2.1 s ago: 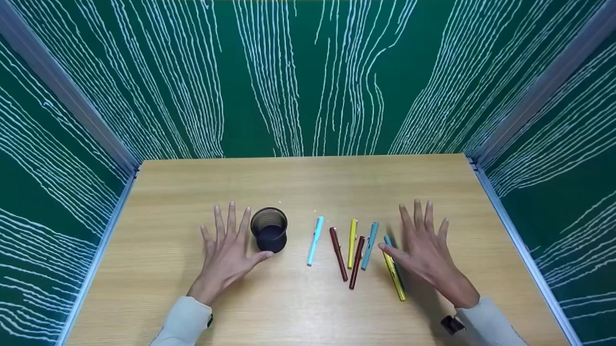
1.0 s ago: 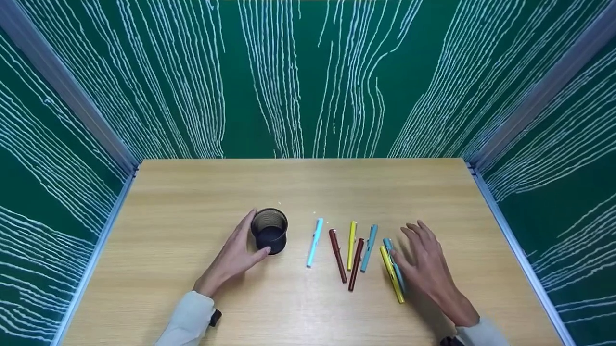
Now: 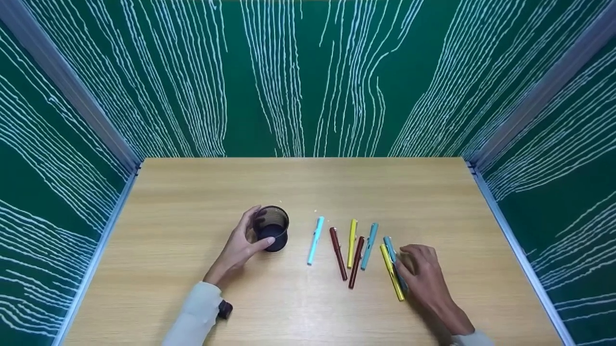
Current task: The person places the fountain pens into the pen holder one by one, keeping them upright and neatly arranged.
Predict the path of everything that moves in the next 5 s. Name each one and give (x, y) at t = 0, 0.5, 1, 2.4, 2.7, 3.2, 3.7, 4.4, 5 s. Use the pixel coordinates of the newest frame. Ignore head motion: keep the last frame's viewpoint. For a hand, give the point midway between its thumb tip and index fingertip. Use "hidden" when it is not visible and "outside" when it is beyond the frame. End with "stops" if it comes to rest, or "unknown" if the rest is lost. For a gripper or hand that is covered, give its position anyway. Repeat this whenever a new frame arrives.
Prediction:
teal fountain pen: (395, 261) (395, 258) (393, 256) (398, 252) (399, 247) (393, 236) (386, 231) (370, 225) (351, 217)
right hand: (410, 254) (409, 254) (409, 252) (405, 248) (407, 243) (402, 234) (395, 225) (383, 220) (365, 212)

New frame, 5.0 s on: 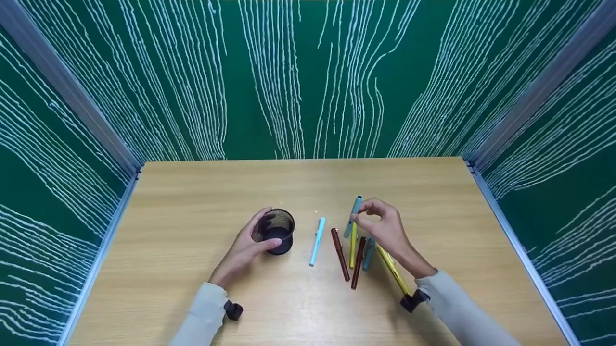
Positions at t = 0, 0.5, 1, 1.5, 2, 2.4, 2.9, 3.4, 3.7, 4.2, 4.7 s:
teal fountain pen: (352, 217) (331, 212) (312, 209) (304, 208) (298, 218) (293, 225) (281, 231) stops
right hand: (366, 212) (345, 207) (326, 204) (319, 201) (313, 213) (310, 221) (318, 217) (349, 217) (369, 218) (393, 226) (404, 231)

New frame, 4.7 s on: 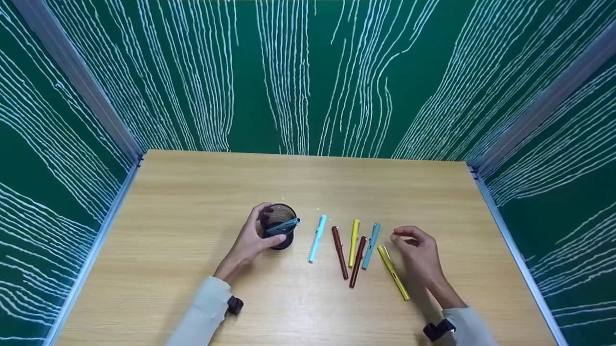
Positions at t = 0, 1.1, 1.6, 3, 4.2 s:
yellow fountain pen: (393, 272) (393, 272) (397, 267) (402, 254) (407, 234)
right hand: (406, 233) (401, 251) (399, 254) (398, 259) (397, 234)

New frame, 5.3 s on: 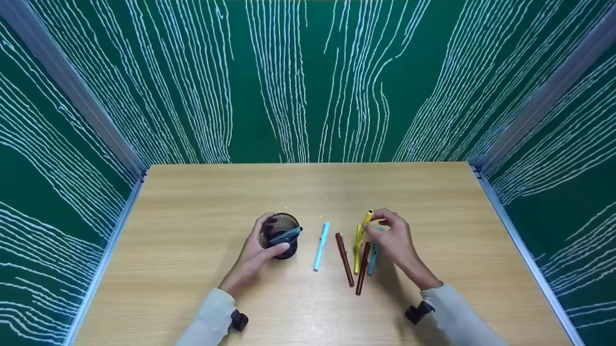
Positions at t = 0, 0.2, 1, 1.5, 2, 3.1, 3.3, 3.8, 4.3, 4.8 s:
yellow fountain pen: (363, 229) (358, 226) (334, 215) (323, 210) (314, 212) (299, 224) (298, 225) (297, 226) (292, 228) (286, 231)
right hand: (378, 221) (371, 220) (351, 211) (341, 204) (332, 206) (317, 221) (315, 222) (314, 223) (314, 222) (330, 222)

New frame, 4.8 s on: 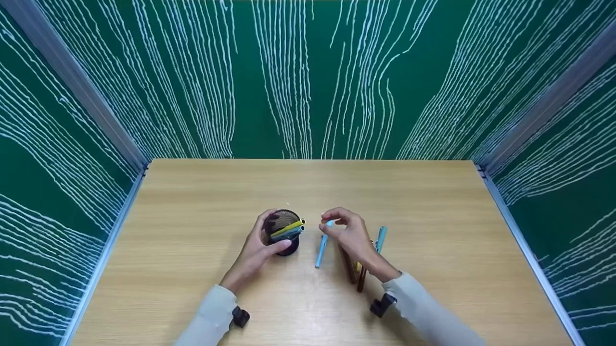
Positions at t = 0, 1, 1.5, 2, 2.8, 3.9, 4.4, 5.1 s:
teal fountain pen: (380, 240) (380, 240) (380, 240) (380, 250) (390, 239) (395, 242) (398, 242) (406, 234)
right hand: (333, 220) (381, 228) (393, 234) (393, 235) (400, 238) (398, 241) (400, 241) (408, 232)

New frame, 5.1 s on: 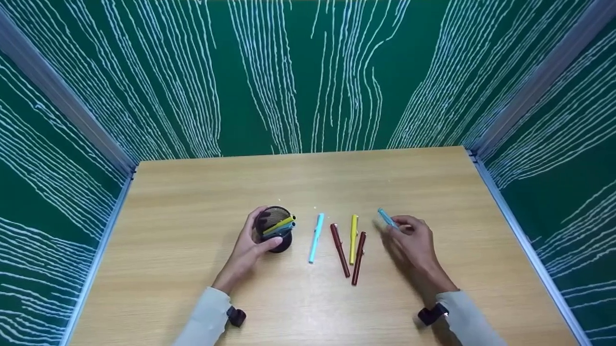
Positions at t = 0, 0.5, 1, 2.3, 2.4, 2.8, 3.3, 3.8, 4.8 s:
teal fountain pen: (394, 225) (393, 222) (389, 222) (362, 218) (360, 216) (346, 210) (329, 201) (312, 195) (289, 212)
right hand: (401, 221) (402, 217) (398, 213) (378, 211) (375, 211) (363, 205) (347, 195) (329, 191) (308, 207)

